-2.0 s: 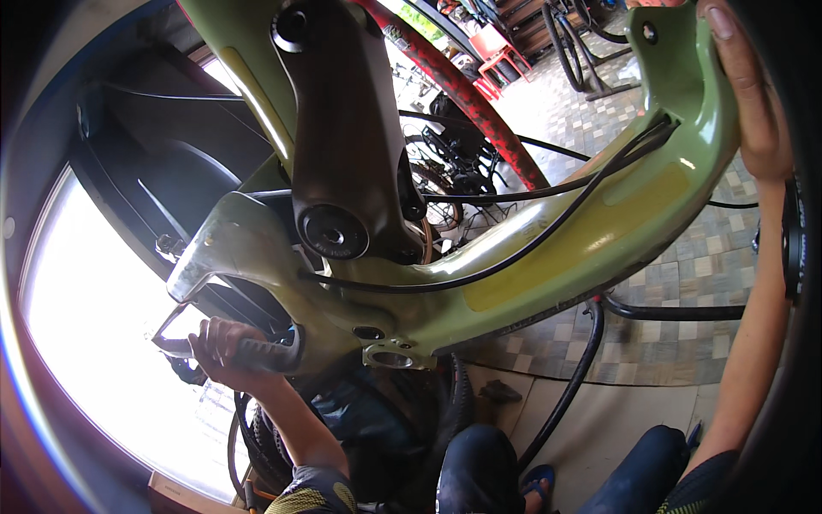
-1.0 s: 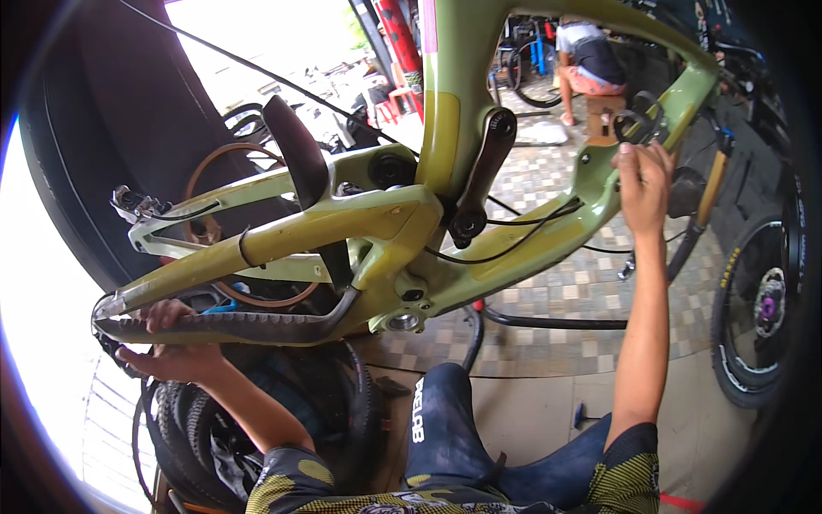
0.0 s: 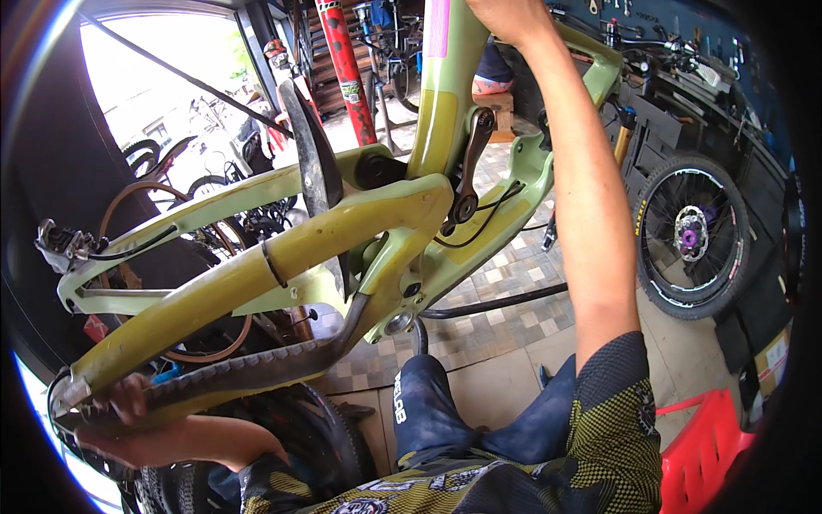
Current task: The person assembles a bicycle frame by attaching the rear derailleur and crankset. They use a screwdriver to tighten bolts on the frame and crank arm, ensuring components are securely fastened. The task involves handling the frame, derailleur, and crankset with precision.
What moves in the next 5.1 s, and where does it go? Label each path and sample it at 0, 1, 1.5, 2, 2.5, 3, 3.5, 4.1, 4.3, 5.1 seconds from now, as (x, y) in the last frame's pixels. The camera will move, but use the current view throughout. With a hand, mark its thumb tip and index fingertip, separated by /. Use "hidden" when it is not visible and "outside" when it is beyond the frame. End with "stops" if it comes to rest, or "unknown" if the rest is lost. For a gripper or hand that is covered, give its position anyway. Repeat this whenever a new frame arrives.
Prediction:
green bicycle frame: (424, 199) (416, 212) (412, 216) (417, 209) (416, 211) (408, 196) (383, 189) (376, 196) (379, 191) (379, 199)

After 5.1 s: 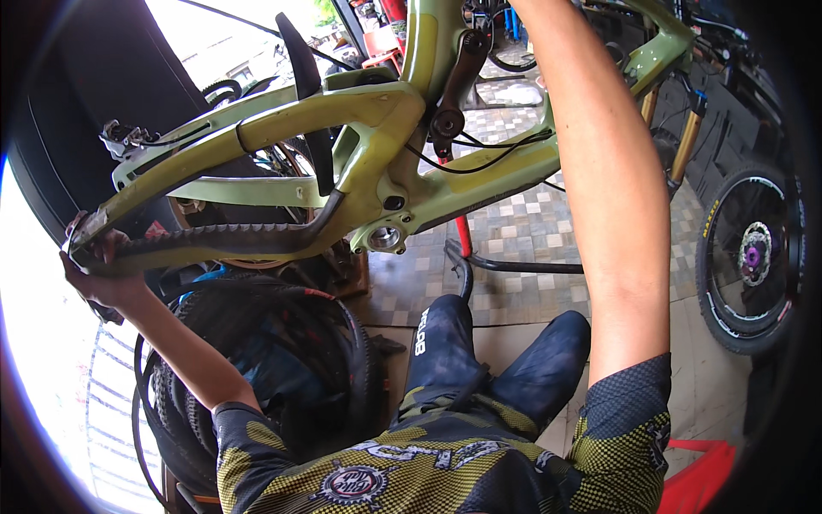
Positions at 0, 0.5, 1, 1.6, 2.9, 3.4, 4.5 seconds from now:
green bicycle frame: (396, 112) (397, 113) (398, 108) (384, 100) (420, 120) stops
left hand: (67, 256)/(78, 221) (68, 255)/(77, 219) (70, 262)/(79, 222) (146, 276)/(171, 233) (170, 279)/(191, 240) (176, 273)/(204, 245) (173, 267)/(203, 240)
right hand: outside outside outside outside (491, 145)/(490, 139) (484, 141)/(486, 138) (481, 137)/(487, 139)

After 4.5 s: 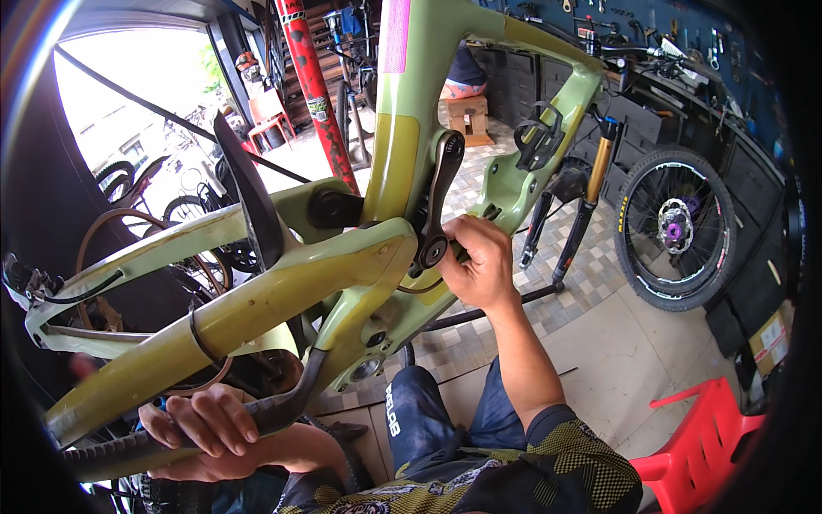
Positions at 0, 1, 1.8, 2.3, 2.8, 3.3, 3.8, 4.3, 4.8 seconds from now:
right hand: (435, 239)/(441, 240) (435, 238)/(442, 240) (435, 236)/(441, 238) (434, 236)/(441, 238) (438, 237)/(441, 235) (436, 233)/(440, 235) (434, 234)/(440, 236) (431, 233)/(436, 234) (362, 225)/(371, 229)

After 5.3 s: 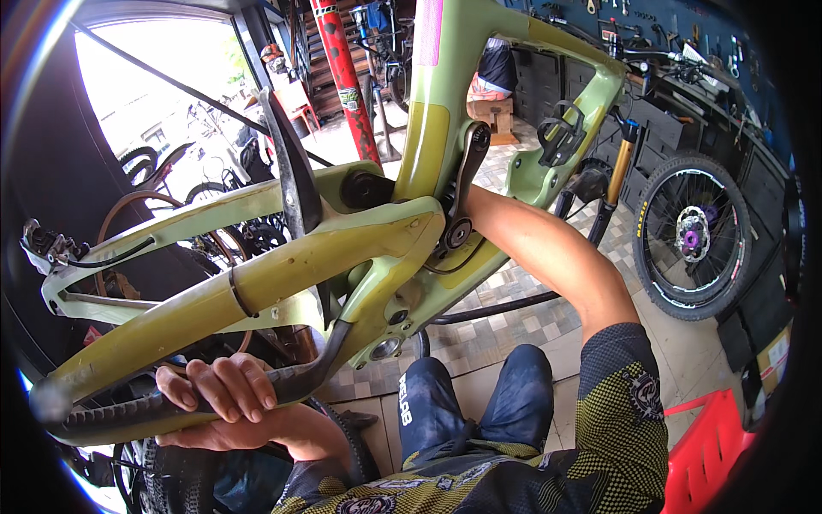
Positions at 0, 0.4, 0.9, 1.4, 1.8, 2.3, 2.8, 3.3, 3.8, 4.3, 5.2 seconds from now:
green bicycle frame: (415, 225) (411, 225) (411, 225) (412, 225) (410, 225) (414, 226) (421, 232) (422, 237) (435, 244) (429, 242) (419, 238)
right hand: (388, 221)/(397, 225) (385, 220)/(395, 223) (384, 220)/(395, 223) (384, 220)/(395, 224) (385, 224)/(395, 226) (389, 228)/(399, 230) (396, 234)/(407, 235) (399, 242)/(410, 242) (405, 255)/(415, 254) (393, 265)/(403, 262) (389, 276)/(401, 272)

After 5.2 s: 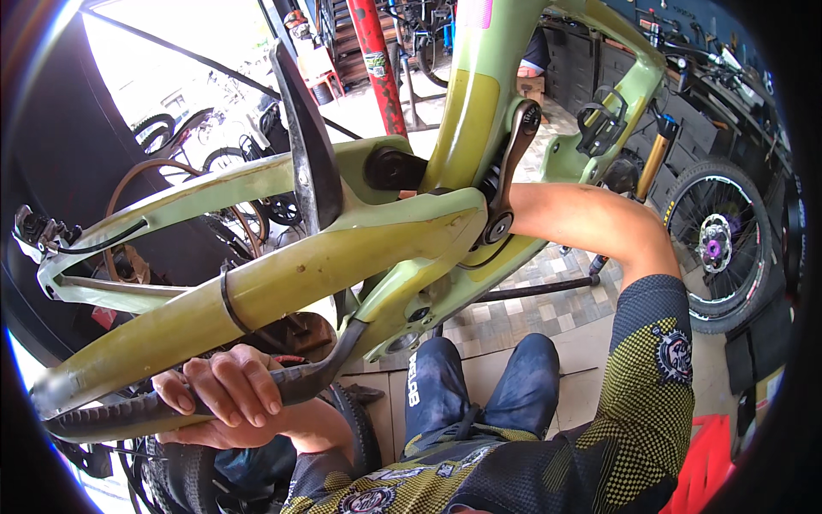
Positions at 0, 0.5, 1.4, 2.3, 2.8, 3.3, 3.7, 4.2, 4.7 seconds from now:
green bicycle frame: (453, 216) (458, 214) (455, 231) (448, 210) (443, 206) (439, 203) stops
left hand: (157, 434)/(187, 400) (158, 434)/(189, 400) (161, 437)/(185, 407) (164, 436)/(194, 400) (115, 433)/(121, 389) (88, 393)/(117, 399) (98, 391)/(130, 404) (92, 383)/(122, 399) (93, 381)/(122, 398)
right hand: (417, 250)/(430, 247) (435, 236)/(447, 233) (410, 251)/(423, 246) (429, 230)/(442, 226) (502, 187)/(514, 182) stops

